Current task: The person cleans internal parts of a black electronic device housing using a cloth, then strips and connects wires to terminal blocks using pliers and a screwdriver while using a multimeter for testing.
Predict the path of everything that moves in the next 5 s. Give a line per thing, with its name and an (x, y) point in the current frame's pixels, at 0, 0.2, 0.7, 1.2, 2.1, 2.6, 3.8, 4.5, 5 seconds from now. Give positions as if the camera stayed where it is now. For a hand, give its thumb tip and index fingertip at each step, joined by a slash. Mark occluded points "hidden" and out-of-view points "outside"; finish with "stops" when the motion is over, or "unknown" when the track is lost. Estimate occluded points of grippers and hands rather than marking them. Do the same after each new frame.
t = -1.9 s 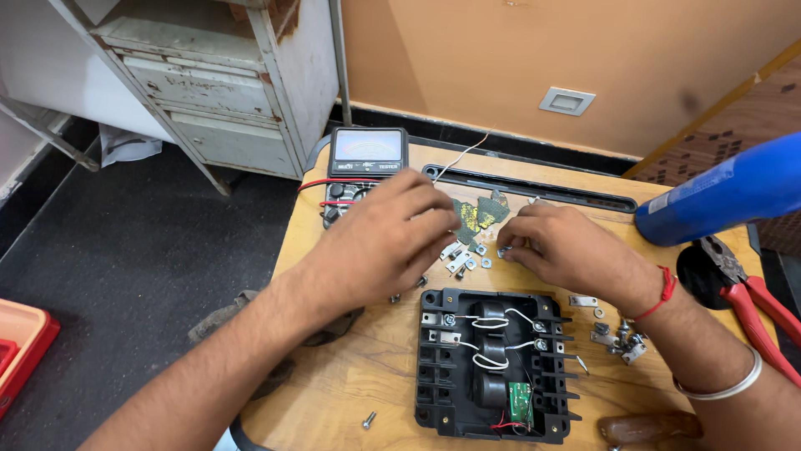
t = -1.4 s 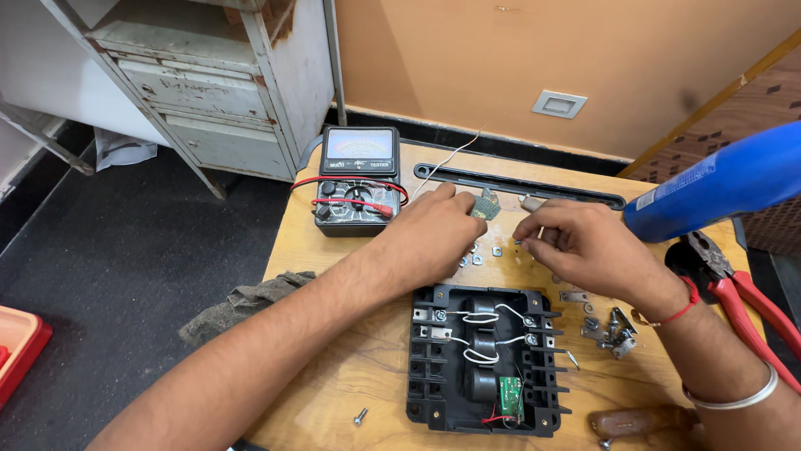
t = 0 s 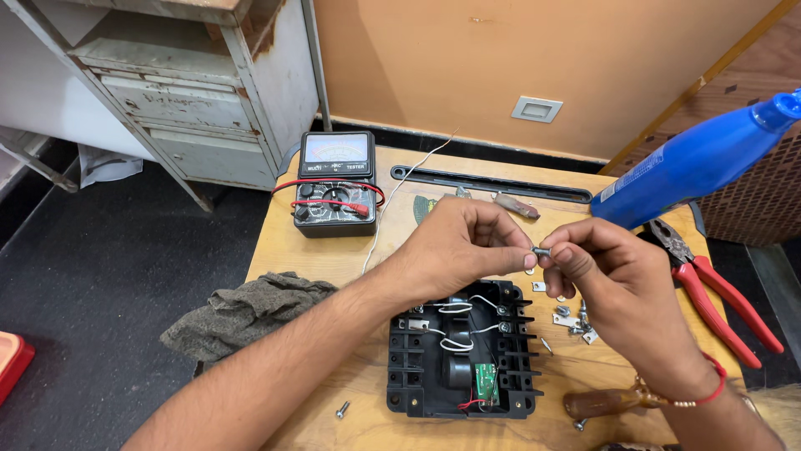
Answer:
small silver screw: (541, 252) (537, 256) (522, 260) (502, 272) (442, 310) (448, 359) (447, 336) (440, 325) (434, 316)
small square metal washer: (548, 253) (542, 259) (523, 261) (503, 272) (446, 310) (450, 359) (449, 335) hidden hidden
short looped white wire: (457, 345) (457, 345) (457, 345) (457, 345) (457, 345) hidden hidden (435, 332) hidden
left hand: (529, 258)/(524, 255) (528, 264)/(521, 261) (511, 269)/(514, 259) (487, 275)/(494, 265) (414, 312)/(414, 282) (385, 339)/(381, 323) (382, 338)/(386, 319) (403, 319)/(400, 317) (422, 315)/(432, 324)
right hand: (558, 250)/(546, 250) (555, 257)/(545, 257) (531, 266)/(529, 256) (519, 265)/(509, 271) (454, 324)/(444, 301) (455, 371)/(457, 348) (448, 344)/(444, 331) (445, 325)/(425, 305) (442, 324)/(443, 294)

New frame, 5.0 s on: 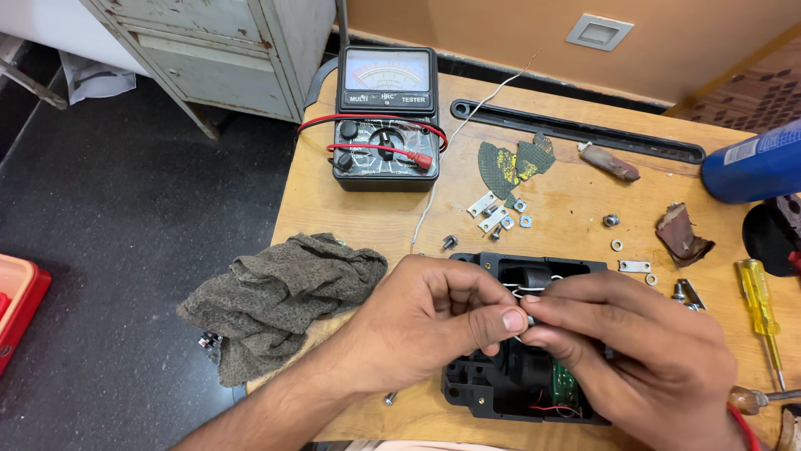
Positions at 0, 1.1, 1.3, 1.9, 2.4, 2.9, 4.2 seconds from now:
small silver screw: (528, 321) (497, 314) (504, 314) (504, 311) stops
left hand: (517, 321)/(520, 328) (452, 319)/(445, 312) (448, 317)/(450, 311) (454, 326)/(455, 315) stops
right hand: (535, 330)/(542, 296) (513, 338)/(512, 310) (516, 337)/(517, 313) (519, 331)/(519, 306) (519, 330)/(518, 304) (521, 329)/(518, 303) (525, 327)/(523, 304)

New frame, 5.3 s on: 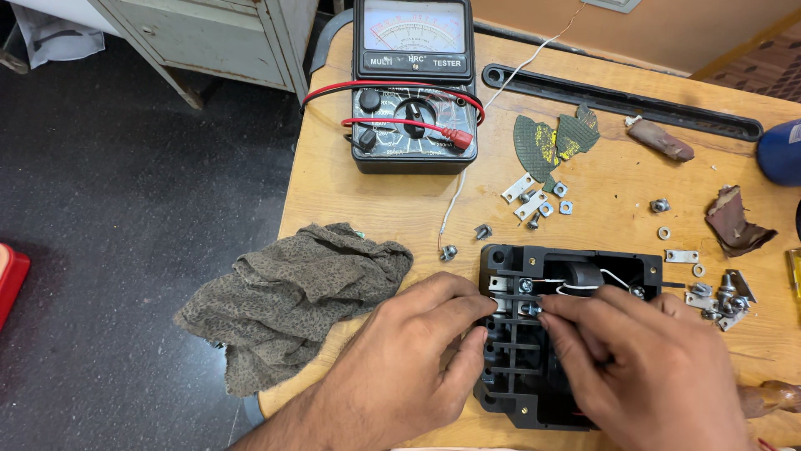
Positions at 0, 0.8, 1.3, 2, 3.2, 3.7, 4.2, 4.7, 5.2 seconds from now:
yellow-handled screwdriver: (796, 276) (796, 276) (796, 276) (796, 276) (796, 276) (796, 276) outside outside (744, 357)
short looped white wire: hidden (566, 337) (576, 334) (577, 341) (573, 346) (581, 352) stops
left hand: (482, 341)/(491, 314) (482, 338)/(492, 311) (486, 340)/(494, 313) (477, 361)/(520, 312) (471, 361)/(523, 320) (463, 363)/(529, 321) (463, 354)/(520, 324) (459, 356)/(518, 324) (464, 350)/(519, 323)
right hand: (553, 330)/(552, 309) (549, 314)/(561, 307) (544, 309)/(555, 302) (529, 306)/(565, 295) (540, 316)/(547, 302) (552, 315)/(552, 295) (764, 302)/(796, 275) outside (660, 315)/(734, 265)

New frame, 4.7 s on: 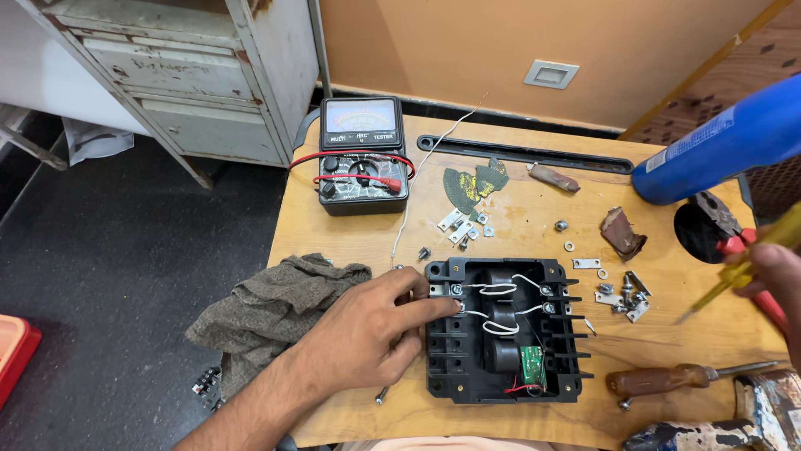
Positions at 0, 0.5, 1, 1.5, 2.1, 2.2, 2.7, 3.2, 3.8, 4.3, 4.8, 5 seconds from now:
yellow-handled screwdriver: (741, 271) (526, 273) (506, 296) (495, 287) (492, 269) (493, 269) (484, 266) (491, 272) (489, 276) (498, 280) (492, 274) (495, 268)
left hand: (407, 339)/(449, 308) (412, 335)/(449, 307) (414, 338)/(452, 307) (411, 338)/(449, 307) (452, 297)/(466, 268) (465, 300)/(474, 270) (467, 291)/(472, 268) (469, 298)/(480, 285) (476, 301)/(486, 284) (490, 313)/(489, 281) (487, 317)/(488, 274) (491, 312)/(490, 294)
right hand: (721, 253)/(741, 225) (537, 283)/(567, 238) (528, 303)/(526, 276) (476, 300)/(491, 255) (464, 308)/(503, 263) (459, 298)/(508, 263) (495, 283)/(482, 249) (495, 305)/(516, 263) (489, 305)/(523, 261) (489, 304)/(530, 269) (508, 307)/(524, 266) (497, 294)/(538, 264)

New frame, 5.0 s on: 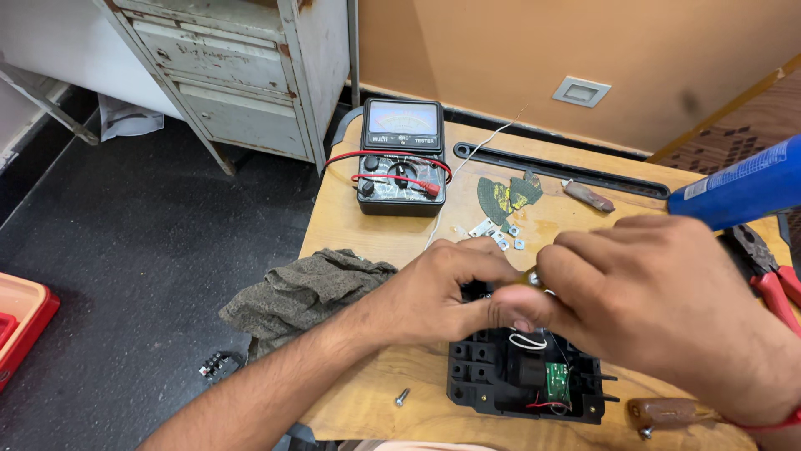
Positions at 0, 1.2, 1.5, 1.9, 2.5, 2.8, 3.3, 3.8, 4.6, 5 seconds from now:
yellow-handled screwdriver: (529, 279) (524, 281) (518, 283) (516, 292) (523, 292) (526, 288) (517, 299) (527, 290) (525, 283) (524, 280)
left hand: (525, 323)/(521, 305) (509, 303)/(523, 292) (508, 311)/(507, 289) (507, 331)/(518, 290) (505, 316)/(509, 294) (509, 314)/(516, 296) (513, 329)/(517, 296) (507, 322)/(508, 295) (503, 311)/(511, 293) (509, 314)/(513, 285)
right hand: (528, 306)/(573, 279) (527, 295)/(554, 268) (516, 309)/(574, 282) (522, 305)/(566, 286) (519, 309)/(572, 283) (527, 301)/(565, 280) (525, 311)/(562, 285) (510, 309)/(560, 280) (521, 314)/(544, 281) (504, 307)/(549, 276)

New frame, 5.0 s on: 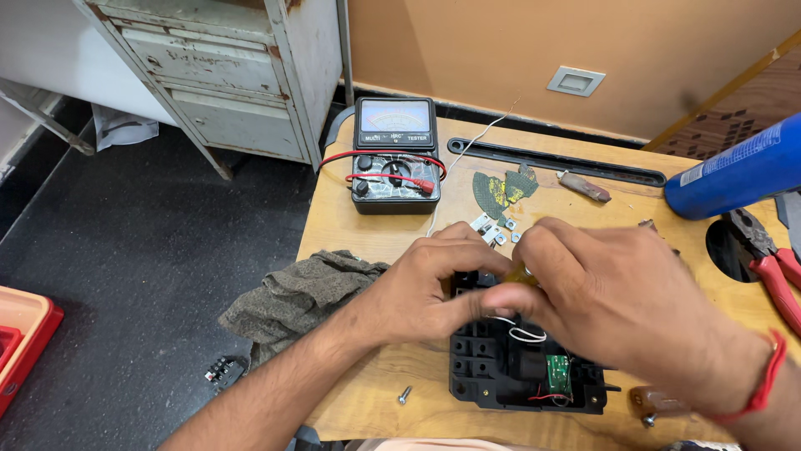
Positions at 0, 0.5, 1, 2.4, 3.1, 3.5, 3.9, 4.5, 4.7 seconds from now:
yellow-handled screwdriver: (519, 274) (523, 286) hidden (646, 286) (767, 285) (733, 286) (682, 289) (558, 291) hidden
left hand: (506, 309)/(509, 280) (502, 317)/(500, 298) (504, 326)/(502, 292) (466, 383)/(488, 265) (518, 357)/(496, 303) (509, 359)/(496, 299) (512, 364)/(496, 278) (501, 363)/(481, 274) (498, 363)/(480, 272)
right hand: (500, 302)/(544, 269) (489, 280)/(555, 292) (538, 270)/(577, 307) (748, 274)/(739, 310) (740, 280)/(725, 252) outside/(774, 257) outside (646, 240)/(649, 288) (585, 229)/(598, 272)

